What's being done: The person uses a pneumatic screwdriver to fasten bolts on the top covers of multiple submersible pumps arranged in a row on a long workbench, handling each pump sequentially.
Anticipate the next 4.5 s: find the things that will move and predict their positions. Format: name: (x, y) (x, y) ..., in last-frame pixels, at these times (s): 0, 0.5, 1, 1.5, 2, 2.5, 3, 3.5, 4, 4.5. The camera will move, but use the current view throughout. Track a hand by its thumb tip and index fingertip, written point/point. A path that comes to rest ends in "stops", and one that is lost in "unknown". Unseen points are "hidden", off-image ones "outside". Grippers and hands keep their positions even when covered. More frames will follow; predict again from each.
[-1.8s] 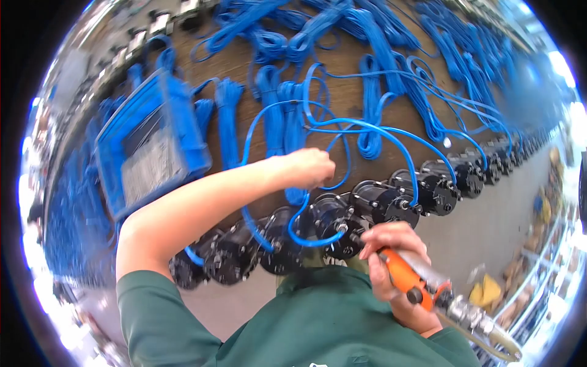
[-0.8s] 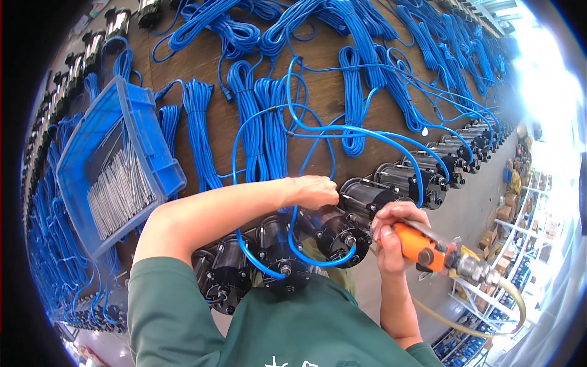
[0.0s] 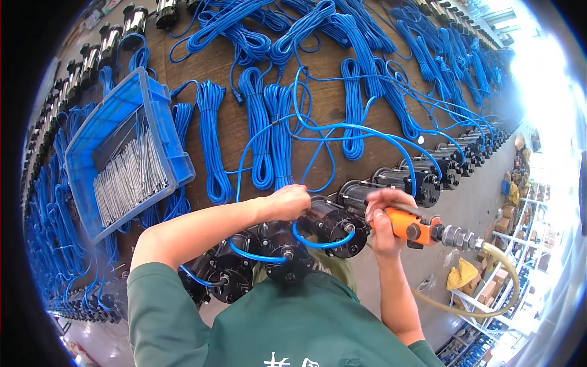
orange pneumatic screwdriver: (410, 227) (401, 249) (333, 256) (339, 236) (445, 243) (431, 247) (408, 245) (368, 258) (363, 237) (439, 227)
left hand: (299, 215)/(303, 210) (304, 213)/(304, 210) (290, 213)/(288, 210) (251, 161)/(251, 151) (338, 224)/(343, 217) (336, 214)/(338, 215) (344, 228)/(319, 236) (342, 219)/(306, 221) (344, 221)/(308, 223) (337, 228)/(302, 234)
right hand: (377, 212)/(386, 190) (361, 237)/(364, 207) (307, 263)/(306, 241) (321, 255)/(323, 242) (417, 247)/(415, 234) (402, 250)/(397, 239) (377, 257)/(370, 251) (337, 271)/(328, 267) (330, 250)/(315, 233) (391, 258)/(387, 248)

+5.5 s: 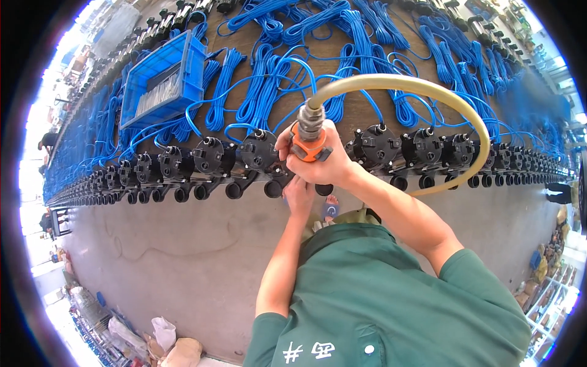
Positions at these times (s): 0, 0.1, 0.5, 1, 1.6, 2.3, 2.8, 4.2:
orange pneumatic screwdriver: (309, 142) (302, 145) (426, 114) (442, 139) (366, 126) (326, 98) (319, 116) (369, 145)
left hand: (308, 179)/(307, 179) (307, 179)/(306, 177) (266, 119)/(266, 114) (325, 144)/(336, 147) (319, 150)/(329, 152) (305, 155)/(308, 153) (297, 130)/(296, 128) (335, 175)/(327, 175)
right hand: (292, 159)/(285, 150) (289, 163)/(282, 153) (374, 115)/(370, 90) (412, 130)/(420, 116) (342, 114)/(344, 106) (300, 102)/(312, 89) (295, 113)/(294, 97) (342, 155)/(336, 139)

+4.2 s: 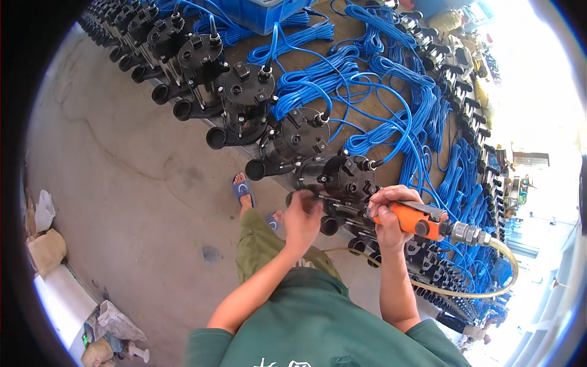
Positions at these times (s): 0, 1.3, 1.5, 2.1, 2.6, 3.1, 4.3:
orange pneumatic screwdriver: (415, 220) (449, 178) (409, 158) (405, 196) (382, 188) (397, 197) (446, 263)
black submersible pump with blue cable: (339, 179) (332, 176) (331, 175) (323, 177) (332, 178) stops
left hand: (322, 204)/(312, 198) (316, 203)/(297, 171) (299, 210)/(289, 190) (301, 206)/(287, 187) (329, 211)/(329, 202) (329, 206)/(330, 202) (350, 158)/(351, 157)
right hand: (384, 208)/(390, 192) (428, 162)/(437, 147) (389, 157)/(399, 143) (377, 195)/(385, 178) (357, 193)/(365, 173) (368, 196)/(373, 182) (432, 239)/(444, 229)

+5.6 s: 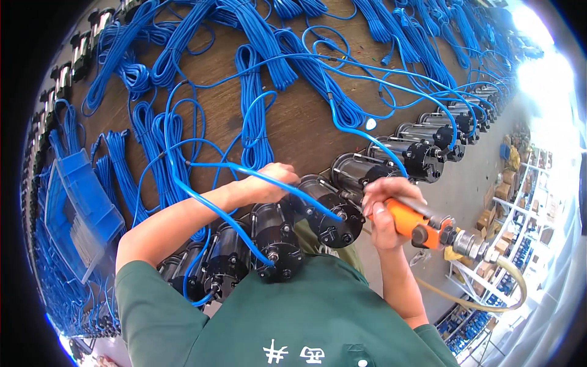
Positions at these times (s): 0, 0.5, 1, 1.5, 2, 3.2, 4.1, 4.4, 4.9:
orange pneumatic screwdriver: (413, 224) (380, 274) (402, 244) (449, 238) (430, 256) (370, 273) (354, 223) (444, 231) (399, 213)
left hand: (290, 192)/(300, 183) (292, 197)/(296, 191) (262, 203)/(257, 200) (329, 228)/(338, 224) (333, 192)/(334, 184) (343, 201)/(302, 207) (339, 200)/(303, 207) (332, 206)/(298, 212) (332, 204)/(305, 211)
right hand: (376, 208)/(386, 184) (337, 251)/(337, 240) (354, 245)/(345, 214) (416, 241)/(414, 222) (404, 252)/(396, 236) (338, 277)/(326, 272) (313, 233)/(303, 226) (385, 254)/(384, 245) (369, 235)/(365, 230)

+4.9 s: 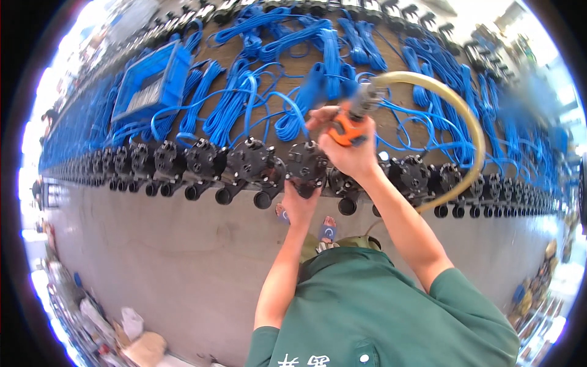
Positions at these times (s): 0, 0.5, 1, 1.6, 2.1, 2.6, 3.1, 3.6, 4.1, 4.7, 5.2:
orange pneumatic screwdriver: (349, 127) (305, 146) (420, 169) (385, 178) (369, 201) (398, 198) (414, 156) (389, 183) (472, 226) (469, 240) (464, 241)
black submersible pump with blue cable: (306, 166) (303, 179) (308, 167) (308, 167) (308, 167) (308, 167) (318, 173) (322, 166) (299, 164) (320, 153) (304, 149)
left hand: (321, 185)/(298, 177) (323, 186)/(292, 173) (343, 193)/(338, 188) (339, 196)/(337, 190) (339, 199)/(337, 193) (281, 196)/(281, 173) (308, 172)/(301, 155) (289, 162)/(304, 150) (320, 197)/(324, 182) (293, 163)/(303, 155) (290, 162)/(295, 155)
right hand: (321, 135)/(318, 118) (284, 163)/(271, 143) (391, 171)/(386, 146) (356, 184)/(351, 165) (345, 197)/(343, 175) (359, 185)/(358, 172) (398, 169)/(401, 150) (371, 195)/(369, 166) (446, 215)/(452, 192) (450, 231)/(462, 214) (451, 233)/(461, 214)

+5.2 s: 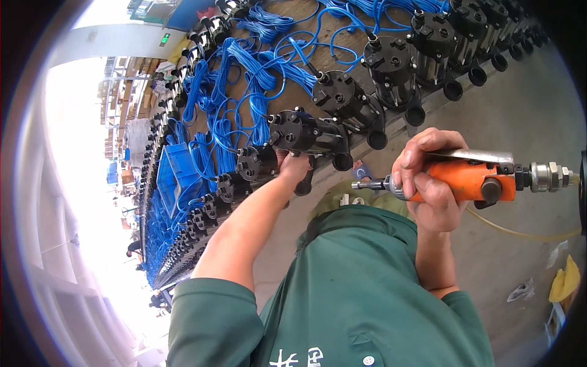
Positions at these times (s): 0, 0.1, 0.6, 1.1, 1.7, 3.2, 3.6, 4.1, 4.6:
orange pneumatic screwdriver: (463, 180) (472, 171) (464, 167) (465, 151) (251, 126) (227, 143) (255, 135) (280, 95) (280, 133)
black submersible pump with blue cable: (307, 134) (317, 127) (314, 127) (281, 164) stops
left hand: (304, 153)/(305, 143) (307, 157)/(305, 150) (309, 157)/(303, 155) (292, 169)/(285, 168) (333, 127)/(346, 124) (328, 144)/(333, 139) (313, 134)/(317, 130) (331, 169)/(336, 170) (367, 139)/(365, 133)
right hand: (429, 174)/(429, 133) (435, 169)/(435, 128) (431, 165)/(430, 125) (434, 152)/(433, 115) (258, 128)/(268, 112) (240, 137)/(235, 126) (256, 132)/(248, 122) (283, 115)/(267, 89) (291, 142)/(267, 120)

